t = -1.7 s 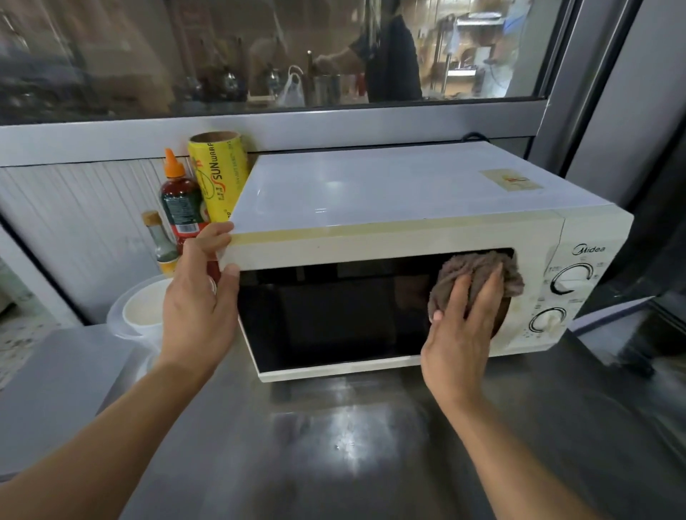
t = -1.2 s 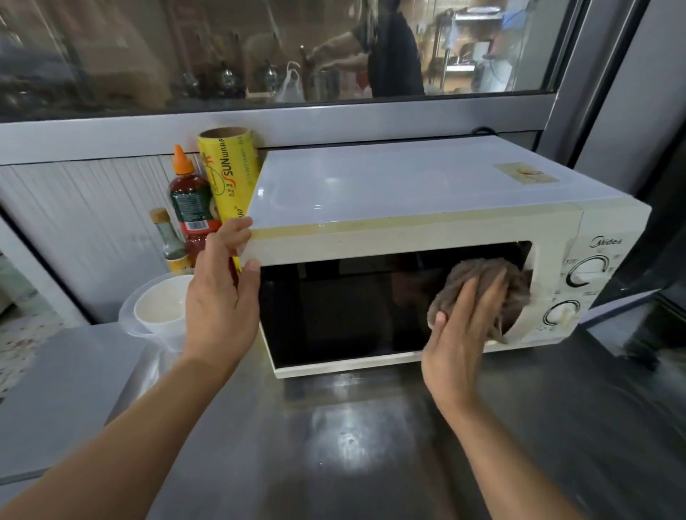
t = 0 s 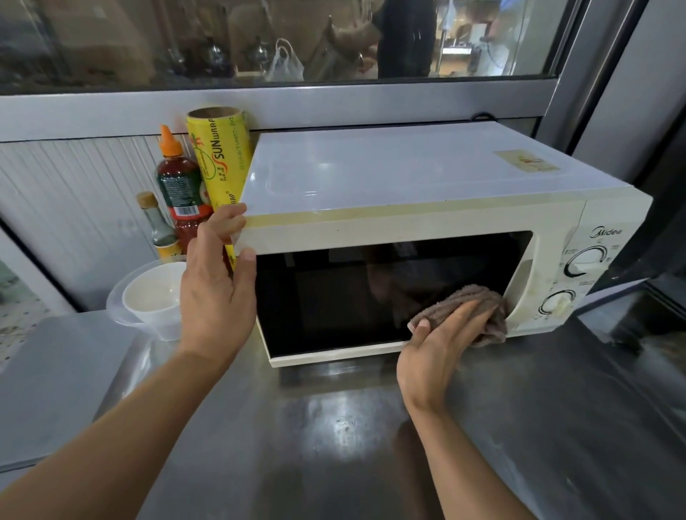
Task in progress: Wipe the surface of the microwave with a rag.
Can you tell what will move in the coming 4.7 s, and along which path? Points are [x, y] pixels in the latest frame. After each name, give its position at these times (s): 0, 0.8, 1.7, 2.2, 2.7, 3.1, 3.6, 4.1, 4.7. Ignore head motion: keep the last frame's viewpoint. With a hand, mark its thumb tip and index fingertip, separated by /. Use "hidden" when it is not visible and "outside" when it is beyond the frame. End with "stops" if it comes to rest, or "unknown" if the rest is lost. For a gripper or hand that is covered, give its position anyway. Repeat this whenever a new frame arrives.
brown cloth rag: [463, 313] [345, 360] [299, 404] outside [80, 439] [54, 358] outside [170, 168] [267, 202]
left hand: [246, 247]/[243, 222] [245, 248]/[240, 208] [94, 408]/[100, 334] outside outside outside outside [92, 228]/[124, 203] [182, 186]/[205, 161]
right hand: [424, 320]/[475, 300] [325, 374]/[352, 338] [321, 393]/[305, 342] [171, 502]/[152, 421] [95, 405]/[93, 331] [68, 348]/[76, 305] outside [166, 191]/[176, 139] [258, 255]/[257, 209]

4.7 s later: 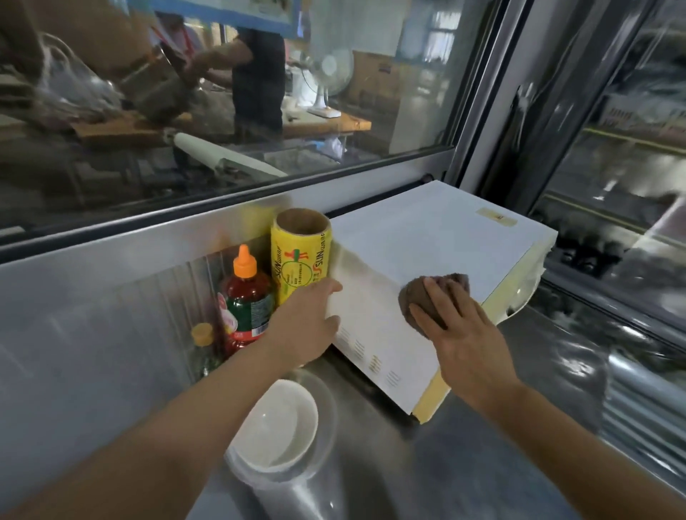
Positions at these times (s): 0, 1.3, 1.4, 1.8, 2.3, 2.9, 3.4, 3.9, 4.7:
brown cloth rag: [431, 300] [404, 294] [390, 285] [355, 278] [344, 287] [367, 323] [395, 348] [422, 370] [406, 358]
left hand: [338, 312]/[341, 279] [334, 246]/[351, 243] [329, 250]/[348, 243] [321, 270]/[351, 242] [323, 269]/[352, 239] [333, 258]/[343, 247] [347, 256]/[359, 252] [349, 258]/[361, 248] [340, 261]/[354, 248]
right hand: [454, 345]/[424, 309] [409, 336]/[387, 297] [397, 327]/[375, 289] [357, 319]/[341, 285] [349, 325]/[329, 293] [382, 368]/[362, 336] [401, 387]/[380, 352] [433, 410]/[406, 371] [412, 393]/[395, 357]

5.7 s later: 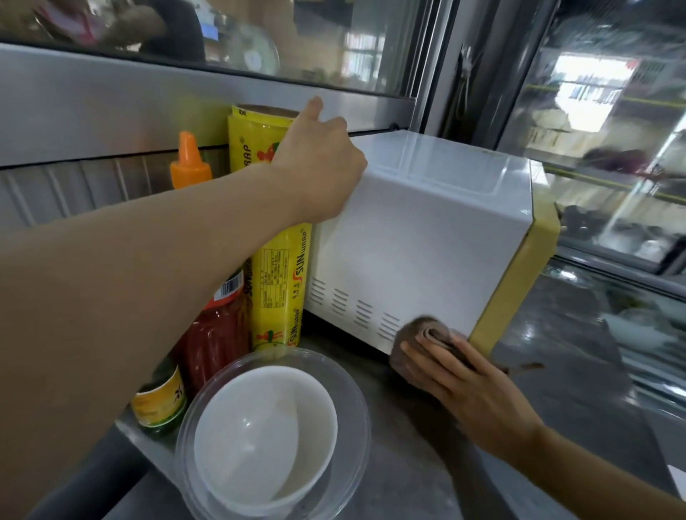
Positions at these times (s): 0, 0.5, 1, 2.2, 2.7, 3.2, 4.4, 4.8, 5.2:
brown cloth rag: [422, 343] [391, 326] [351, 302] [342, 242] [354, 317] [442, 366] [388, 397] [448, 433] [533, 452]
left hand: [336, 173]/[350, 165] [336, 161]/[349, 159] [338, 151]/[360, 157] [337, 147]/[363, 150] [343, 148]/[360, 153] [336, 160]/[352, 161] [366, 212]/[417, 155] [363, 222]/[412, 157] [385, 236]/[424, 159]
right hand: [457, 401]/[407, 349] [416, 369]/[382, 333] [383, 355]/[357, 322] [354, 292]/[326, 257] [382, 356]/[353, 331] [466, 421]/[453, 397] [399, 407]/[377, 371] [469, 482]/[448, 485] [543, 467]/[510, 436]

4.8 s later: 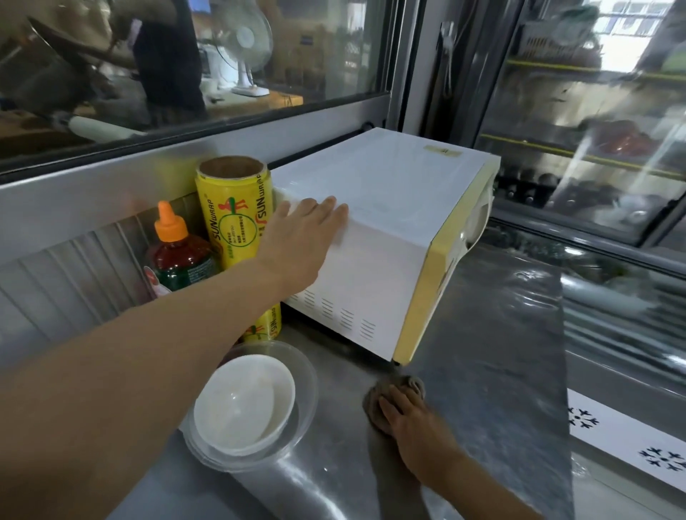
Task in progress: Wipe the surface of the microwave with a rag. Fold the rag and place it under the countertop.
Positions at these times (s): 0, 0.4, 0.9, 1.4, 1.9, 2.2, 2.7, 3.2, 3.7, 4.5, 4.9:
brown cloth rag: [390, 399] [442, 412] [554, 428] outside outside hidden hidden outside outside outside outside
left hand: [308, 247]/[343, 193] [319, 262]/[349, 198] [398, 358]/[428, 272] [525, 508]/[537, 403] outside outside unknown
right hand: [398, 433]/[390, 436] [445, 423]/[430, 401] [566, 454]/[532, 409] outside outside unknown

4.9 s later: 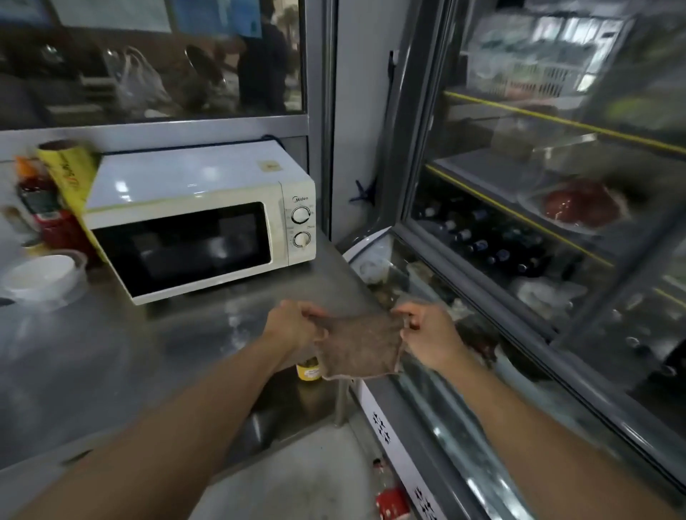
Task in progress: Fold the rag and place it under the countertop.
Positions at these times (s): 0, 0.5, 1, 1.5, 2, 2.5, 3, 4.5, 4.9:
brown cloth rag: [359, 344] [321, 322] [343, 330] [349, 391] [326, 423] [311, 417] [310, 413] [323, 405] [323, 405]
left hand: [320, 338]/[324, 319] [295, 290]/[295, 297] [316, 352]/[324, 324] [318, 400]/[320, 399] [304, 432]/[295, 418] [290, 417]/[291, 413] [297, 419]/[299, 407] [319, 417]/[304, 393] [328, 383]/[304, 352]
right hand: [407, 332]/[387, 314] [359, 293]/[361, 299] [369, 345]/[355, 318] [366, 382]/[363, 376] [342, 419]/[342, 405] [324, 413]/[322, 404] [321, 416]/[316, 399] [341, 410]/[337, 380] [356, 370]/[350, 336]

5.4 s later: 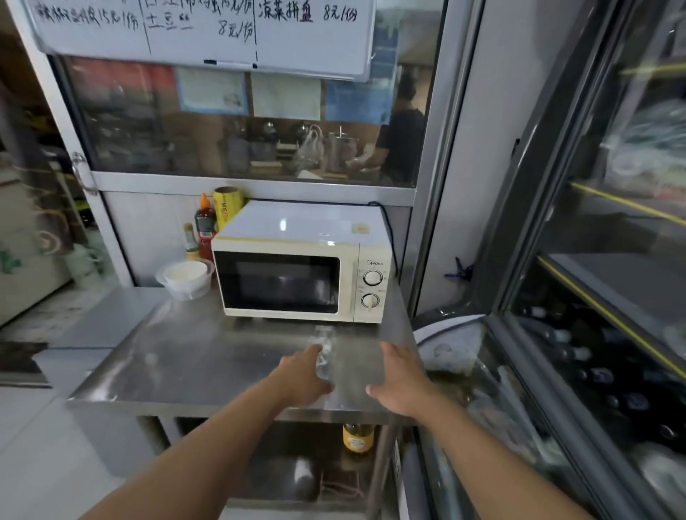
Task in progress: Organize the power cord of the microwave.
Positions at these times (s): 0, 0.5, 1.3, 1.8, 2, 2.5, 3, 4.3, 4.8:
black power cord: [389, 225] [389, 225] [389, 225] [389, 225] [389, 225] [389, 225] [405, 235] [407, 241] [418, 213]
left hand: [334, 382]/[320, 341] [347, 333]/[335, 298] [352, 259]/[352, 235] [372, 247]/[370, 227] [387, 239]/[385, 221] [408, 229]/[406, 215] [409, 250]/[410, 239] [406, 251]/[408, 252] [420, 221]/[422, 223]
right hand: [368, 381]/[379, 340] [385, 340]/[401, 302] [373, 276]/[404, 248] [390, 256]/[415, 235] [400, 251]/[419, 233] [415, 250]/[430, 238] [419, 260]/[430, 252] [426, 274]/[434, 266] [426, 259]/[433, 251]

